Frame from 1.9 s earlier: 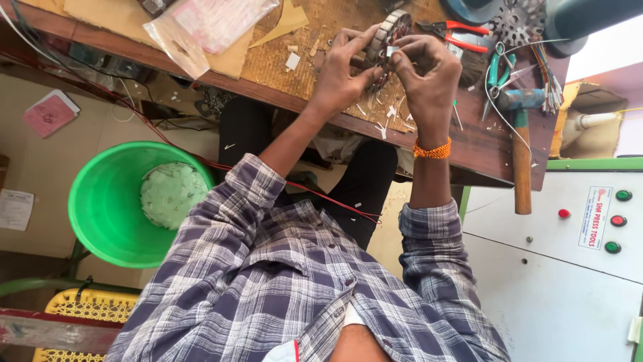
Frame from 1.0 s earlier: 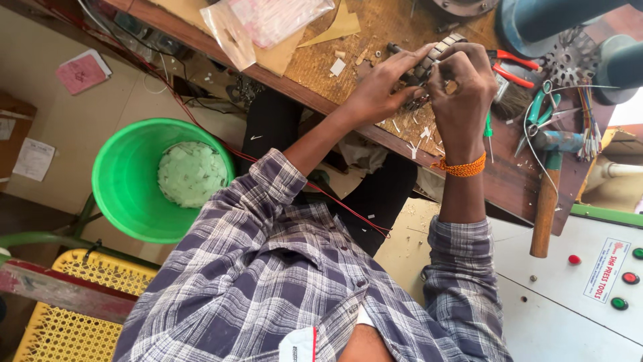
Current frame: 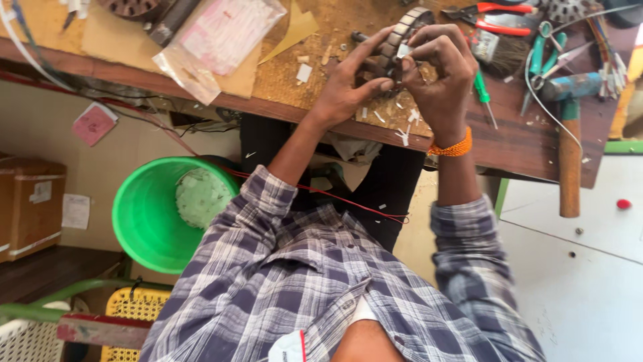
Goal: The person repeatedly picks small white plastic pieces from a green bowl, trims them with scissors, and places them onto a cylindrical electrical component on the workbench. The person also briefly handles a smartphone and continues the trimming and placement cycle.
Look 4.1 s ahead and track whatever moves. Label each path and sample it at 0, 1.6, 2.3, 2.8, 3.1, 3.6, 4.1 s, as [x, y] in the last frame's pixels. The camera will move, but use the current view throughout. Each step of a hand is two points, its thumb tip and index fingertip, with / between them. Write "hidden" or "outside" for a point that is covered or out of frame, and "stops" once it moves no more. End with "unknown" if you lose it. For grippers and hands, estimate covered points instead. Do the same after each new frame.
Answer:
round motor stator with copper windings: [400, 42] [416, 64] stops
steel scissors: [558, 63] [558, 63] [535, 81] [362, 137] [338, 135] [384, 171] [388, 182]
small white plastic piece: [403, 50] [353, 181] [369, 139] [358, 112] [351, 95] [367, 134] [379, 170]
left hand: [398, 84]/[392, 22] [349, 180]/[356, 180] [375, 147]/[377, 145] [368, 104]/[381, 99] [340, 99]/[350, 99] [363, 135]/[369, 118] [372, 169]/[378, 160]

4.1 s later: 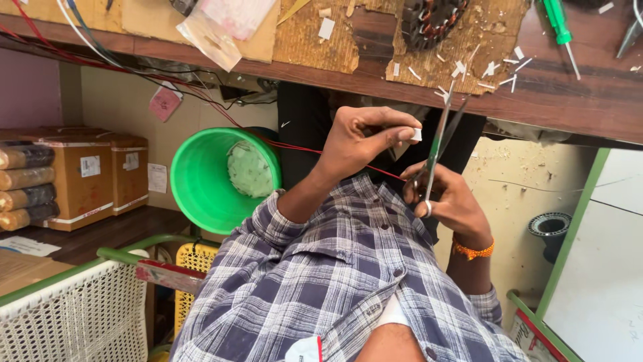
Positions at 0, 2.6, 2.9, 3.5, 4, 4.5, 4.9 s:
steel scissors: [435, 151] [445, 131] outside outside outside outside outside
black smartphone: hidden [271, 112] [271, 112] hidden hidden [245, 159] [234, 22]
left hand: [407, 133]/[415, 122] outside unknown
right hand: [414, 212]/[406, 176] [445, 198]/[430, 165] [615, 145]/[617, 103] outside [604, 80]/[627, 73] [605, 74]/[630, 71] [598, 70]/[626, 66]

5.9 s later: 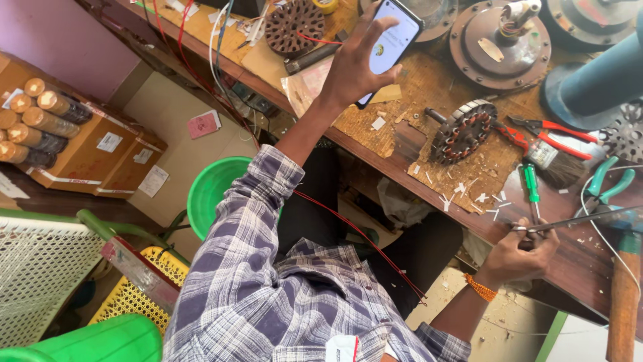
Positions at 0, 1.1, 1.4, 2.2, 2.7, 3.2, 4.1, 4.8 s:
steel scissors: [573, 221] [563, 221] [566, 220] [556, 225] [565, 222] [558, 226] [572, 230] [551, 210]
black smartphone: [387, 46] [379, 38] [382, 37] [270, 134] [282, 130] hidden hidden hidden
left hand: [404, 65]/[398, 10] [399, 63]/outside [399, 66]/outside [296, 150]/[265, 100] [307, 112]/[277, 81] [324, 75]/[307, 60] [250, 229]/[252, 215] [270, 204]/[273, 186]
right hand: [528, 216]/[544, 218] [528, 212]/[540, 216] [527, 214]/[541, 215] [534, 218]/[551, 217] [529, 217]/[542, 218] [522, 213]/[534, 219] [545, 223]/[562, 223] [519, 203]/[532, 209]

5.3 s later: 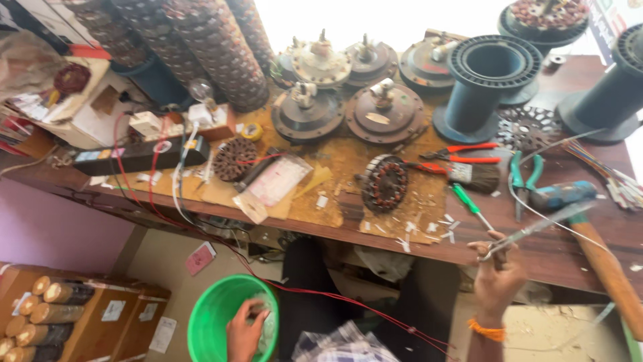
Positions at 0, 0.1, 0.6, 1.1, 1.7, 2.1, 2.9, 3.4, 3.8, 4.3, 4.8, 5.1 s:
steel scissors: [527, 231] [551, 255] [450, 337] [414, 308] [402, 269] [381, 275] [373, 275] [374, 281] [387, 286] [538, 205] [476, 179] [476, 179]
small white plastic piece: hidden [303, 301] [388, 304] [367, 297] [371, 244] [378, 255] [382, 260] [380, 264] [384, 271] [388, 278] [392, 281] [395, 283]
left hand: [272, 302]/[265, 289] [303, 294]/[295, 278] [388, 295]/[383, 273] [366, 303]/[369, 292] [361, 248]/[369, 236] [371, 255]/[376, 245] [378, 257]/[381, 255] [379, 260]/[381, 261] [379, 265]/[383, 268] [385, 283]/[388, 270] [384, 285]/[386, 281] [389, 287]/[391, 284]
right hand: [479, 243]/[490, 233] [476, 260]/[479, 246] [394, 307]/[402, 303] [381, 301]/[389, 296] [401, 313]/[400, 298] [389, 337]/[386, 312] [389, 351]/[388, 328] [385, 353]/[382, 333] [397, 354]/[403, 343] [543, 250]/[564, 227] [453, 269]/[453, 253] [398, 288]/[401, 280]

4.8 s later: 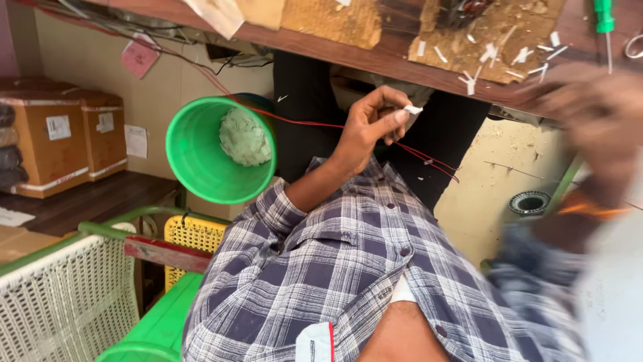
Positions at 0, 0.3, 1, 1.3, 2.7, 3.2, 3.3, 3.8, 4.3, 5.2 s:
small white plastic piece: [413, 110] [417, 112] [408, 130] [424, 129] hidden hidden hidden hidden hidden hidden
left hand: [403, 116]/[405, 108] [408, 117]/[411, 113] [413, 143]/[397, 131] [425, 139]/[412, 134] unknown
right hand: [510, 107]/[523, 84] [418, 117]/[424, 108] [411, 134]/[417, 127] [416, 140]/[427, 130] [426, 121]/[422, 112] [421, 108]/[418, 95] [421, 111]/[418, 99] [378, 118]/[375, 97] [414, 134]/[413, 120] [458, 135]/[459, 124]

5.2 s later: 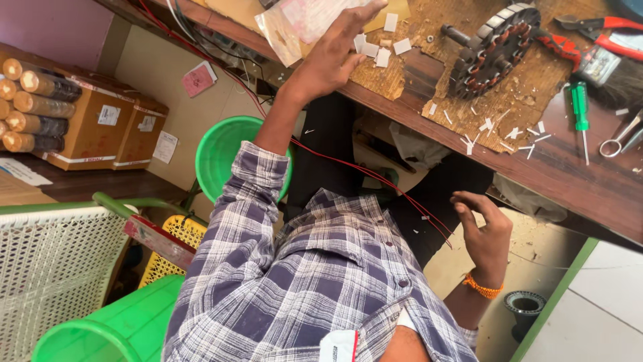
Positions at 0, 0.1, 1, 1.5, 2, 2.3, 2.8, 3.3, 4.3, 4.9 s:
round motor stator with copper windings: [495, 50] [495, 50] [495, 50] [495, 50] [495, 50] [495, 50] [495, 50] [501, 42] [504, 34] [500, 48]
small white plastic piece: hidden hidden [395, 147] [392, 177] [404, 179] [413, 173] [490, 68] [502, 42] hidden hidden
left hand: [368, 54]/[377, 5] [360, 52]/[373, 12] [385, 145]/[385, 138] [385, 184]/[390, 166] [402, 191]/[391, 179] [412, 179]/[401, 178] [472, 78]/[471, 37] [490, 72]/[495, 25] [486, 79]/[490, 29] [483, 74]/[480, 40]
right hand: [456, 204]/[458, 194] [451, 198]/[453, 188] [409, 178]/[411, 161] [396, 176]/[397, 173] [407, 186]/[411, 178] [410, 180]/[419, 175] [494, 75]/[500, 77] [501, 41]/[505, 44] [499, 53]/[511, 45] [520, 75]/[523, 70]

